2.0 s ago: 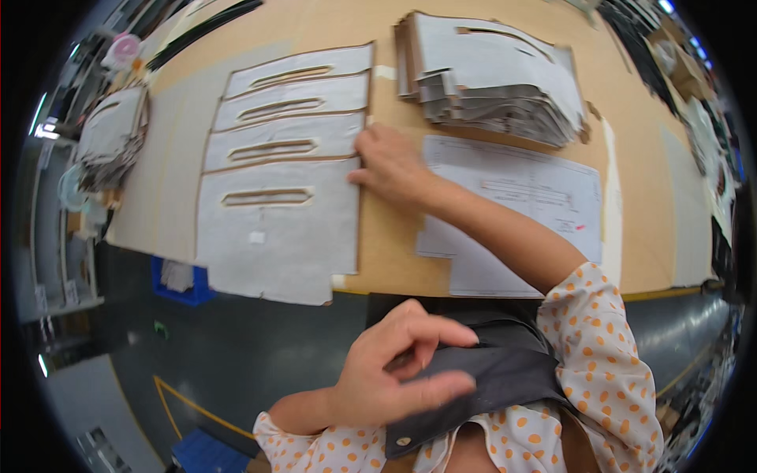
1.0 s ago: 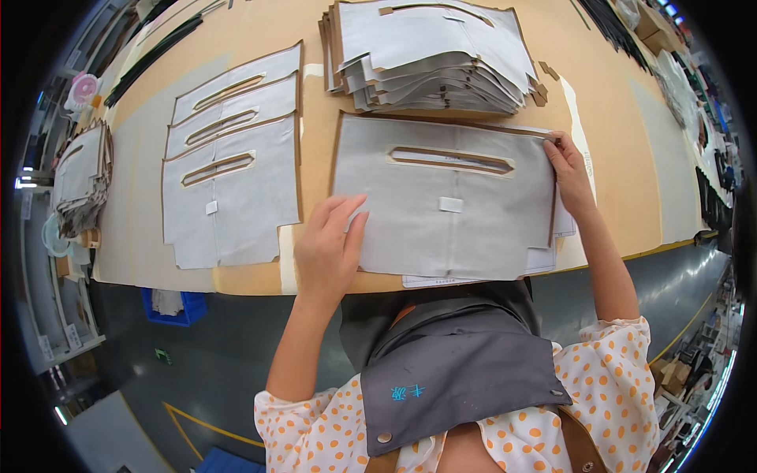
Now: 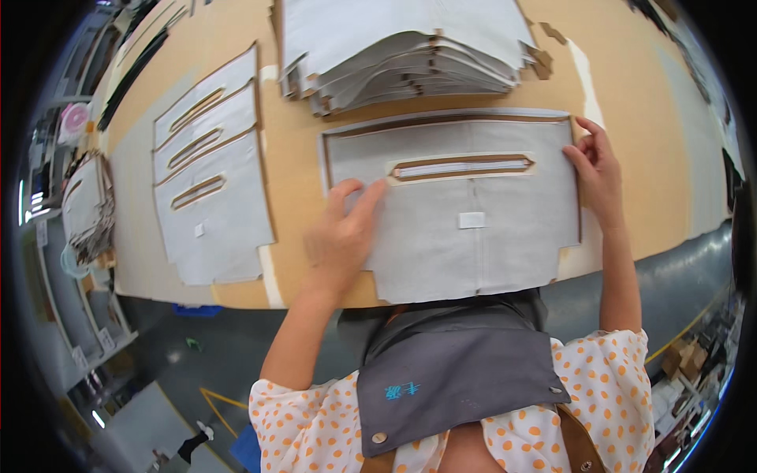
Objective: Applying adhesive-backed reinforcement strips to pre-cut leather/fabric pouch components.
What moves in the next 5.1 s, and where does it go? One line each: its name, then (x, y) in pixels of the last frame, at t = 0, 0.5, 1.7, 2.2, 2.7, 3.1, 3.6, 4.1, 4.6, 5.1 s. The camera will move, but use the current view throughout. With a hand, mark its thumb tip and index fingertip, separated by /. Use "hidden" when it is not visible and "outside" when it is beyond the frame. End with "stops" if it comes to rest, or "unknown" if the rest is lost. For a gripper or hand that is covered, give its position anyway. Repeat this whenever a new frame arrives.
left hand: (364, 208)/(382, 185) (352, 212)/(373, 186) (357, 208)/(375, 183) (354, 212)/(375, 185) (349, 215)/(372, 187) (347, 215)/(372, 185) (350, 213)/(373, 185) (351, 214)/(371, 186) (356, 210)/(374, 185) (430, 192)/(454, 168)
right hand: (567, 149)/(574, 124) (549, 189)/(545, 169) unknown

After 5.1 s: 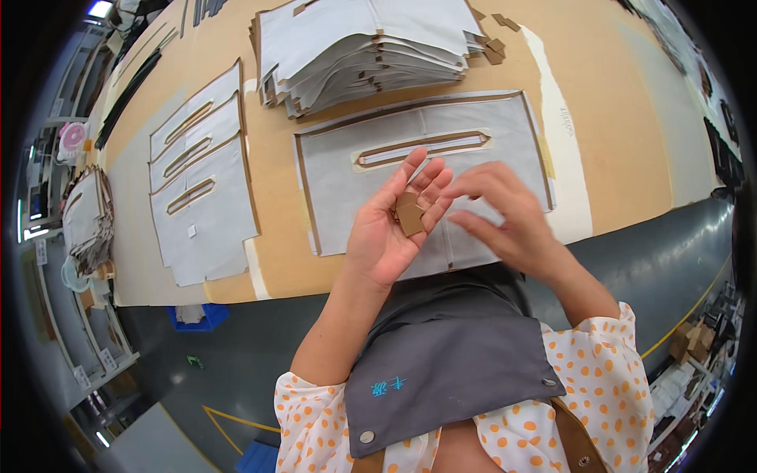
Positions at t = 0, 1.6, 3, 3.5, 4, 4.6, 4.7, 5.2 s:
left hand: (397, 173)/(420, 151) (475, 188)/(487, 167) (474, 192)/(487, 171) (484, 154)/(482, 137) (489, 130)/(471, 116) (401, 166)/(424, 147) (397, 169)/(421, 149) (397, 178)/(420, 156)
right hand: (457, 216)/(453, 190) (502, 127)/(507, 138) (494, 130)/(500, 140) (506, 152)/(509, 137) (497, 181)/(490, 151) (420, 210)/(423, 182) (418, 214)/(421, 186) (422, 222)/(420, 197)

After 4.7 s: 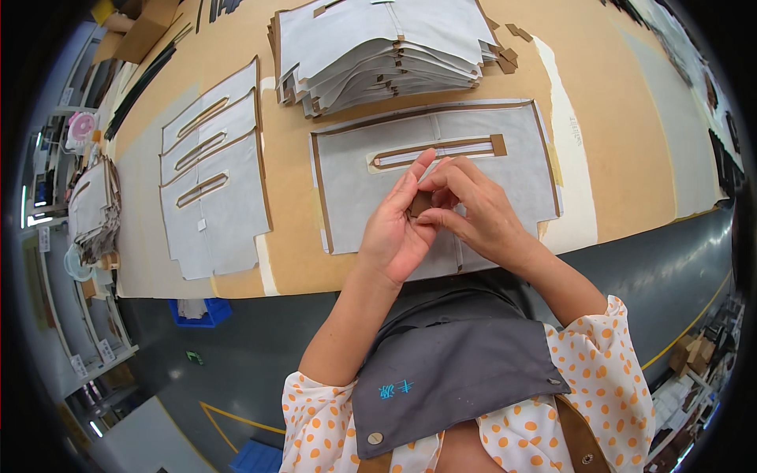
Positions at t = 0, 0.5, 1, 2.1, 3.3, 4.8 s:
small brown reinforcement tab: (421, 203) (421, 211) (431, 207) (358, 178) (374, 165) (374, 161)
left hand: (409, 171)/(432, 152) (408, 180)/(431, 159) (410, 186)/(437, 183) (352, 184)/(350, 183) (361, 167)/(358, 167) (370, 186)/(366, 156)
right hand: (428, 215)/(432, 188) (432, 224)/(431, 198) (459, 205)/(446, 196) (421, 214)/(406, 185) (420, 217)/(405, 188) (501, 173)/(499, 137)

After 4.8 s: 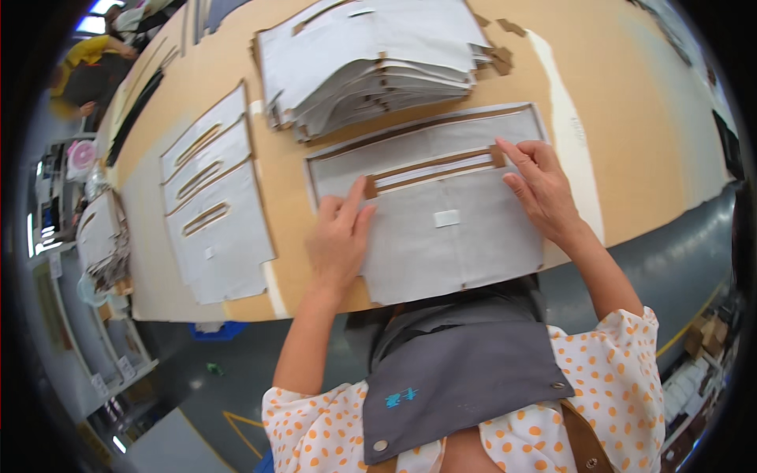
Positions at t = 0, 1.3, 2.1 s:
grey slotted pouch panel with brown edges: (439, 203) (436, 197) (425, 137)
small brown reinforcement tab: (497, 156) (497, 156) (540, 80)
small brown reinforcement tab: (369, 187) (369, 187) (305, 133)
left hand: (368, 207)/(361, 178) (375, 208)/(365, 174) (271, 182)/(276, 180)
right hand: (499, 184)/(495, 147) (530, 109)/(536, 99) (589, 73)/(582, 67)

